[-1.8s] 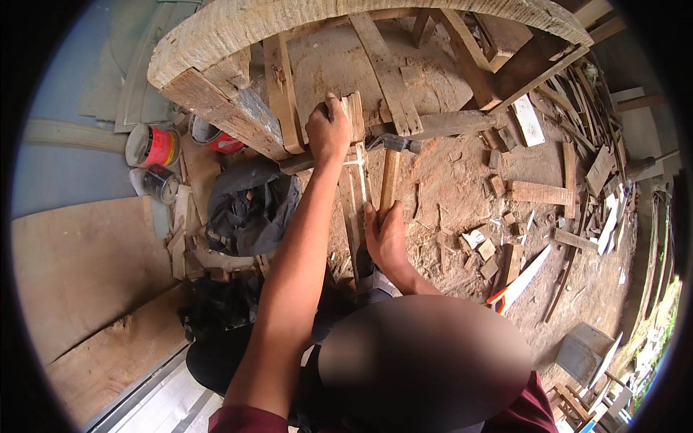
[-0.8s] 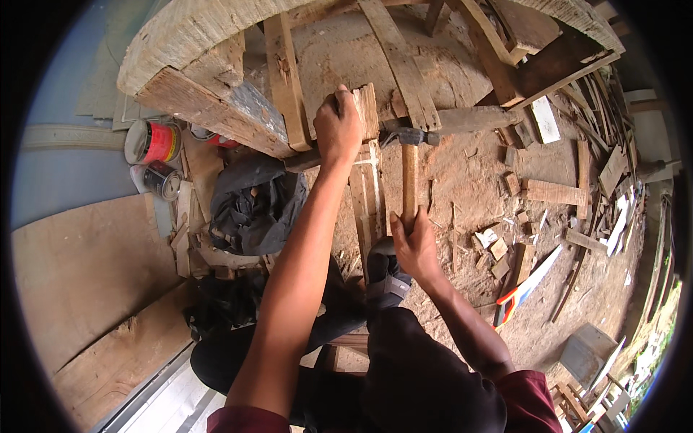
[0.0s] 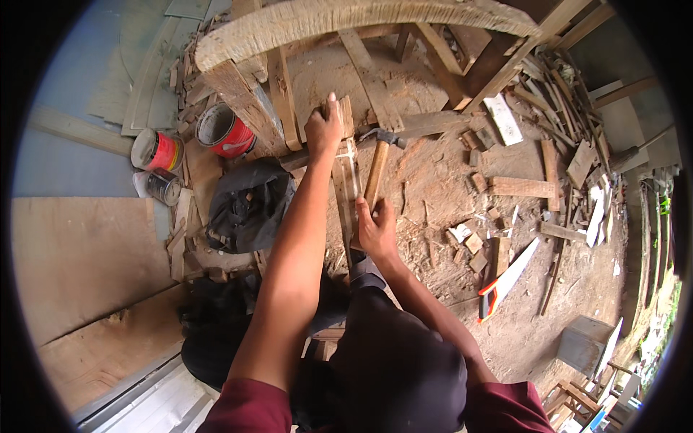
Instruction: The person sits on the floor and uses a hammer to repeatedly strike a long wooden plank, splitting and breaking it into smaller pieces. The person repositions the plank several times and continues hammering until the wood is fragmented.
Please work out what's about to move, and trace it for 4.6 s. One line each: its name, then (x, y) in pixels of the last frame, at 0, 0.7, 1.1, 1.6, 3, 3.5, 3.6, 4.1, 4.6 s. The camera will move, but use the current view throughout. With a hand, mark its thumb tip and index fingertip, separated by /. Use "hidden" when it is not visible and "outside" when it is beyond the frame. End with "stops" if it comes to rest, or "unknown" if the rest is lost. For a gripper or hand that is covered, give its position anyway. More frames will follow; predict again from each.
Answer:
claw hammer with wooden handle: (376, 173) (474, 156) (562, 230) (445, 290) (410, 289) (412, 291) (411, 291) (417, 291) (425, 275)
long wooden plank: (346, 189) (376, 233) (370, 225) (326, 252) (399, 179) (337, 190) (337, 192) (353, 191) (345, 199)
left hand: (334, 96)/(329, 114) (381, 116)/(379, 130) (302, 69)/(312, 91) (228, 283)/(240, 273) (336, 247)/(342, 249) (326, 233)/(356, 251) (327, 234)/(356, 251) (345, 237)/(361, 241) (330, 234)/(360, 241)
right hand: (359, 200)/(366, 205) (465, 177)/(483, 190) (562, 261)/(561, 268) (437, 302)/(445, 306) (404, 296)/(409, 301) (406, 300)/(408, 305) (406, 301)/(408, 305) (408, 298)/(411, 307) (417, 305)/(414, 311)

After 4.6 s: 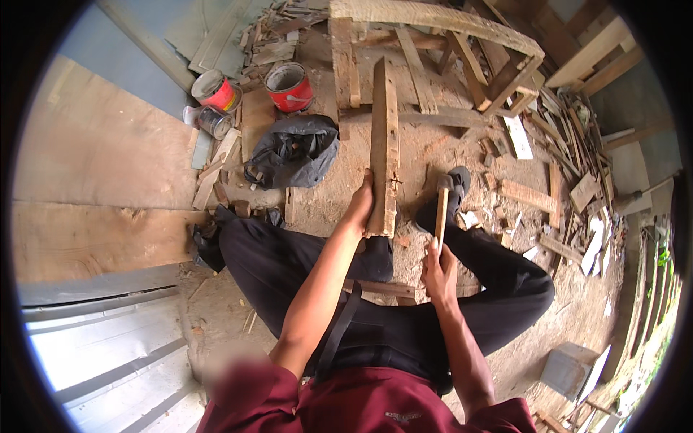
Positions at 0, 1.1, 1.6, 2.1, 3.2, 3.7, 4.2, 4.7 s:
claw hammer with wooden handle: (441, 216) (399, 212) (424, 210) (403, 191) (394, 222) (393, 195) (442, 200) (441, 203)
long wooden plank: (384, 146) (369, 137) (369, 137) (368, 136) (364, 135) (368, 133) (367, 141) (389, 145)
left hand: (366, 170)/(388, 186) (351, 161)/(373, 178) (349, 161)/(373, 180) (351, 161)/(372, 178) (351, 157)/(367, 168) (351, 160)/(371, 168) (353, 167)/(377, 180) (382, 186)/(387, 191)
right hand: (431, 243)/(426, 253) (409, 238)/(422, 230) (422, 227)/(429, 224) (410, 221)/(424, 216) (395, 233)/(407, 226) (400, 216)/(411, 215) (437, 220)/(431, 229) (417, 224)/(419, 235)

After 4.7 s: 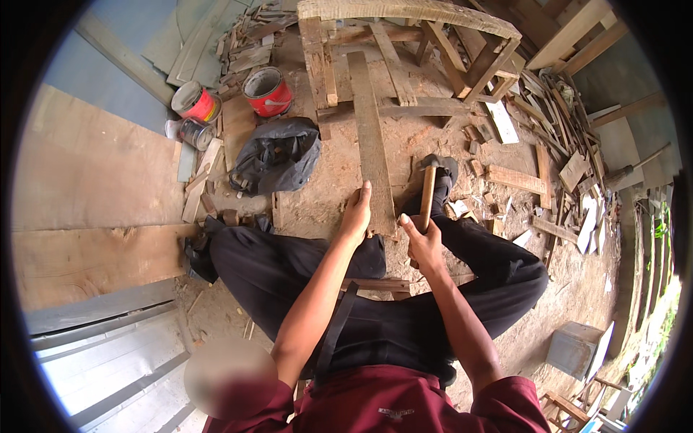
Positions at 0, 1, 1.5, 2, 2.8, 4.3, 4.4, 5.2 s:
claw hammer with wooden handle: (428, 197) (412, 208) (404, 234) (406, 233) (442, 223) (451, 173) (454, 170) (404, 207)
long wooden plank: (371, 143) (379, 143) (361, 142) (379, 131) (459, 172) (389, 200) (386, 196) (376, 176)
left hand: (367, 185)/(373, 189) (387, 205)/(366, 197) (343, 186)/(341, 192) (348, 191)/(352, 198) (382, 229)/(374, 223) (356, 227)/(375, 243) (354, 226)/(377, 243) (364, 214)/(382, 227)
right hand: (405, 220)/(408, 230) (399, 222)/(393, 236) (417, 248)/(413, 259) (409, 250)/(424, 266) (436, 233)/(426, 246) (455, 199)/(464, 188) (456, 200)/(469, 191) (403, 221)/(401, 237)

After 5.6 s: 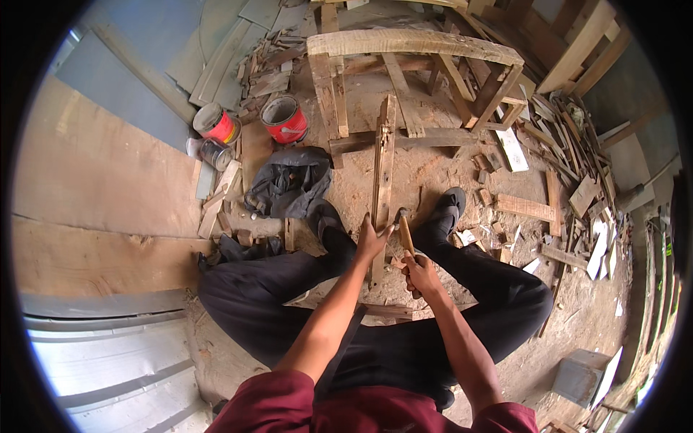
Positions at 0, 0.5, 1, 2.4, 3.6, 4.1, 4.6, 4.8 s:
claw hammer with wooden handle: (406, 238) (425, 240) (424, 253) (386, 223) (395, 175) (394, 179) (401, 174) (401, 175)
long wooden plank: (383, 189) (386, 210) (396, 213) (383, 201) (393, 198) (392, 197) (379, 204) (381, 202)
left hand: (391, 226)/(368, 212) (396, 239)/(377, 227) (406, 248)/(390, 246) (374, 194)/(371, 196) (400, 211)/(385, 211) (399, 212)/(385, 212) (384, 192)/(367, 175) (373, 156)/(386, 158)
right hand: (407, 251)/(405, 265) (419, 253)/(421, 266) (417, 271)/(413, 281) (389, 240)/(388, 249) (401, 167)/(407, 176) (401, 173)/(405, 181) (406, 171)/(413, 178) (403, 173)/(411, 180)

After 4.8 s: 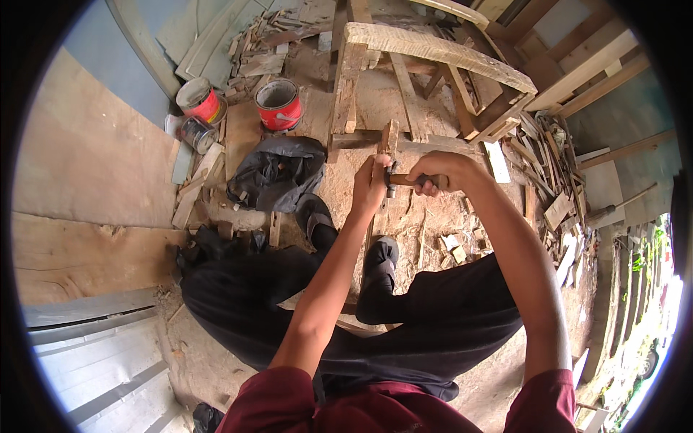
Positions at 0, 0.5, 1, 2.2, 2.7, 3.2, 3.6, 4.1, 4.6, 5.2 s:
claw hammer with wooden handle: (407, 180) (405, 169) (422, 186) (414, 201) (406, 188) (409, 187) (406, 190) (411, 191) (407, 191) (411, 198)
left hand: (380, 157)/(390, 160) (396, 151)/(407, 168) (419, 163)/(423, 184) (411, 181)/(411, 201) (395, 176)/(404, 181) (387, 189)/(371, 188) (382, 203)/(372, 195) (401, 182)/(412, 190) (400, 178)/(407, 183) (413, 186)/(407, 188)
right hand: (411, 179)/(418, 187) (408, 141)/(406, 170) (436, 158)/(424, 182) (434, 195)/(426, 221) (412, 199)/(415, 210) (414, 188)/(419, 196) (414, 200)/(421, 211) (420, 197)/(426, 199) (414, 201)/(420, 211) (414, 205)/(421, 215)

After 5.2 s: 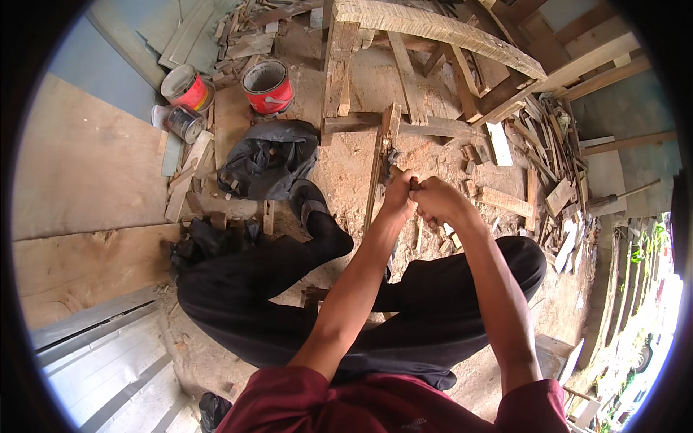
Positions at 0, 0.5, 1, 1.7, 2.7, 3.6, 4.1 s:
claw hammer with wooden handle: (412, 186) (405, 206) (433, 215) (433, 238) (437, 256) stops
long wooden plank: (375, 193) (375, 193) (383, 193) (381, 206) (401, 215) stops
left hand: (414, 172)/(407, 175) (420, 207)/(414, 201) (370, 178)/(358, 168) (333, 139)/(332, 148) (377, 222)/(367, 205) (373, 244)/(354, 248) (392, 226)/(367, 213)
right hand: (414, 195)/(421, 206) (402, 247)/(412, 230) (416, 230)/(416, 242) (412, 261)/(412, 270) (428, 262)/(425, 271) stops

